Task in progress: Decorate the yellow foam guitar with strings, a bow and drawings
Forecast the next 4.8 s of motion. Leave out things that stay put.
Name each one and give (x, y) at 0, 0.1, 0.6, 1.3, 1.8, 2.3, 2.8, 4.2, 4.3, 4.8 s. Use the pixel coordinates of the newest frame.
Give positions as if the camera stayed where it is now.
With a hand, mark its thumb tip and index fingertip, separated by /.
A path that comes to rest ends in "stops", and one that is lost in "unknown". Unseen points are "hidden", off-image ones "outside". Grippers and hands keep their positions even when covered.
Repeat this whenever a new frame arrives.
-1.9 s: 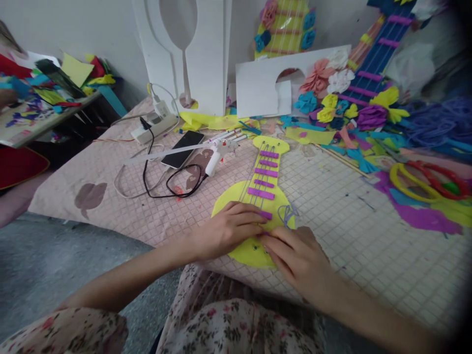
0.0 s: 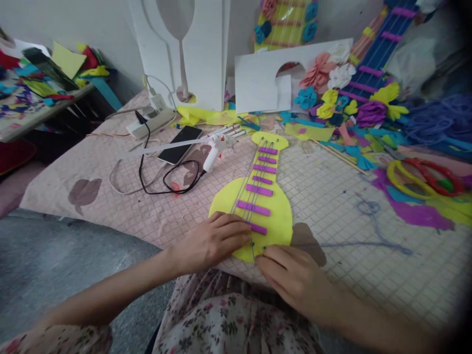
purple yarn string: (324, 245) (324, 246) (324, 247) (265, 237) (259, 229) (256, 221) (259, 219) (275, 177) (275, 175) (273, 179)
left hand: (241, 248)/(252, 241) (241, 249)/(253, 240) (240, 249)/(251, 244) (238, 249)/(250, 244) (238, 247)/(252, 240) (245, 242)/(257, 239) (242, 242)/(257, 240) (239, 240)/(255, 241) stops
right hand: (264, 268)/(261, 274) (263, 270)/(259, 276) (274, 272)/(261, 270) (274, 231)/(273, 234) (264, 216)/(269, 217) (258, 213)/(260, 214) (264, 209)/(265, 212) (280, 159)/(281, 163) (281, 150)/(282, 154) (285, 150)/(282, 151)

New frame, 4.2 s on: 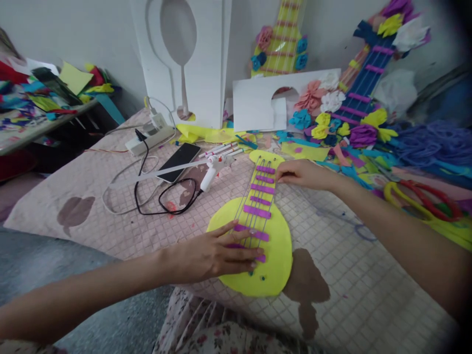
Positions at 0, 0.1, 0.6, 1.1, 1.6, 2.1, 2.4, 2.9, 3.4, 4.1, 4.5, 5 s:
purple yarn string: (273, 197) (273, 194) (271, 199) (278, 179) (275, 185) (274, 185) (276, 184) stops
white hot glue gun: (212, 168) (212, 168) (212, 168) (212, 168) (212, 168) (212, 168) (212, 168) (211, 158) (251, 134) (259, 133) stops
left hand: (236, 270)/(253, 271) (235, 269)/(253, 271) (234, 269)/(254, 270) (233, 268)/(253, 271) (233, 266)/(259, 270) (200, 223)/(211, 225) (202, 196)/(196, 195) (217, 169)/(215, 171) (252, 146)/(249, 153) (259, 146)/(252, 152) stops
right hand: (278, 180)/(279, 184) (278, 171)/(280, 174) (282, 172)/(279, 172) (268, 241)/(263, 240) (261, 231)/(264, 236) (258, 230)/(263, 235) (259, 230)/(263, 235) (258, 234)/(259, 235) (253, 233)/(253, 233) (252, 235)/(248, 231) (253, 232)/(243, 226) (252, 233)/(247, 231)

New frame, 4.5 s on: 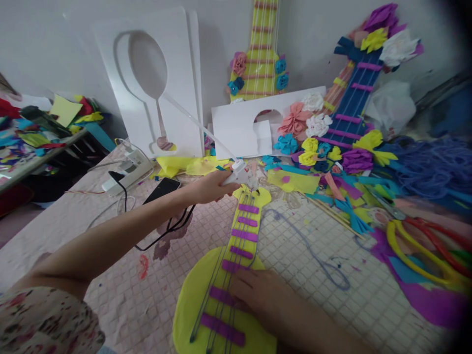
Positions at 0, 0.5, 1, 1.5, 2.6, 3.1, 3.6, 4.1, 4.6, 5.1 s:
purple yarn string: (261, 224) (261, 225) (261, 225) (261, 225) (260, 225) (260, 227) (259, 228) (258, 225) (254, 228) (255, 216)
white hot glue gun: (239, 174) (239, 173) (239, 173) (242, 172) (197, 210) (194, 210) (194, 212) (193, 206) (192, 210) (192, 213)
left hand: (239, 188)/(229, 192) (239, 188)/(228, 192) (238, 187)/(229, 191) (240, 183)/(229, 188) (200, 220)/(197, 223) (197, 228)/(197, 214) (195, 232)/(194, 210) (195, 225)/(195, 209) (195, 230)/(193, 213) (193, 240)/(186, 211)
right hand: (230, 303)/(222, 291) (230, 303)/(226, 296) (231, 303)/(224, 293) (231, 303)/(224, 294) (236, 300)/(238, 303) (245, 299)/(233, 302) (250, 298)/(242, 303) (250, 279)/(254, 288) (259, 212)/(262, 216) (260, 188)/(263, 189)

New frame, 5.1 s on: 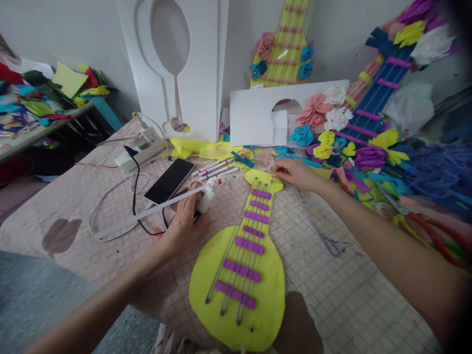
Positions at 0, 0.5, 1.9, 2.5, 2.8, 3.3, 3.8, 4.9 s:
purple yarn string: (265, 202) (265, 204) (259, 239) (255, 253) (252, 267) (256, 303) (257, 280) (263, 316)
left hand: (207, 218)/(204, 189) (206, 248)/(206, 235) (265, 201)/(271, 196) (262, 212)/(273, 208) (258, 237)/(274, 235) (253, 302)/(267, 301) (237, 335)/(253, 330) outside/(246, 332)
right hand: (273, 175)/(276, 177) (275, 178)/(277, 180) (277, 204)/(275, 207) (271, 230)/(269, 233) (269, 255)/(267, 258) (262, 316)/(258, 321) (255, 347)/(249, 349) (274, 306)/(274, 311)

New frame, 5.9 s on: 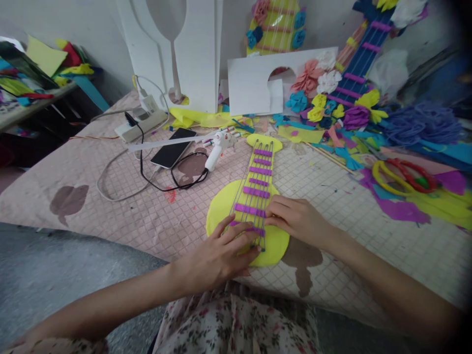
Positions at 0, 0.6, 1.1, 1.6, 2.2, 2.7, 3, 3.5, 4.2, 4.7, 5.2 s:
purple yarn string: (265, 231) (274, 242) (265, 224) (263, 220) (262, 213) (261, 220) (261, 214) (260, 214) (262, 208) (262, 211) (264, 222)
left hand: (249, 270)/(261, 252) (247, 270)/(260, 253) (248, 269)/(260, 253) (247, 270)/(260, 255) (251, 269)/(265, 256) (229, 234)/(236, 239) (228, 219)/(226, 236) (241, 208)/(240, 208) (266, 250)/(269, 252) (260, 269)/(263, 261) (267, 285)/(266, 253)
right hand: (265, 218)/(271, 220) (271, 219)/(271, 219) (271, 252)/(274, 257) (274, 237)/(271, 244) (267, 234)/(266, 240) (266, 234)/(266, 240) (266, 233)/(267, 240) (264, 233)/(260, 237) (264, 235)/(260, 236) (267, 233)/(267, 240) (276, 257)/(264, 254)

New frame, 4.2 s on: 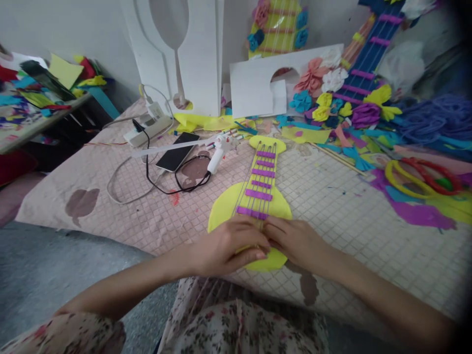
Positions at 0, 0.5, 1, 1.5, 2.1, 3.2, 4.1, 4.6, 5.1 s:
purple yarn string: (265, 211) (265, 214) (266, 225) (268, 231) stops
left hand: (267, 255)/(270, 257) (262, 274)/(265, 266) (266, 292)/(267, 258) (268, 294)/(268, 259) (270, 297)/(269, 258) (271, 305)/(272, 258) (274, 313)/(271, 257) stops
right hand: (267, 239)/(263, 240) (270, 237)/(270, 244) (277, 262)/(266, 259) (263, 286)/(266, 292) (298, 259)/(297, 267) (320, 176)/(318, 175) (258, 219)/(248, 221) (237, 226)/(241, 228) unknown

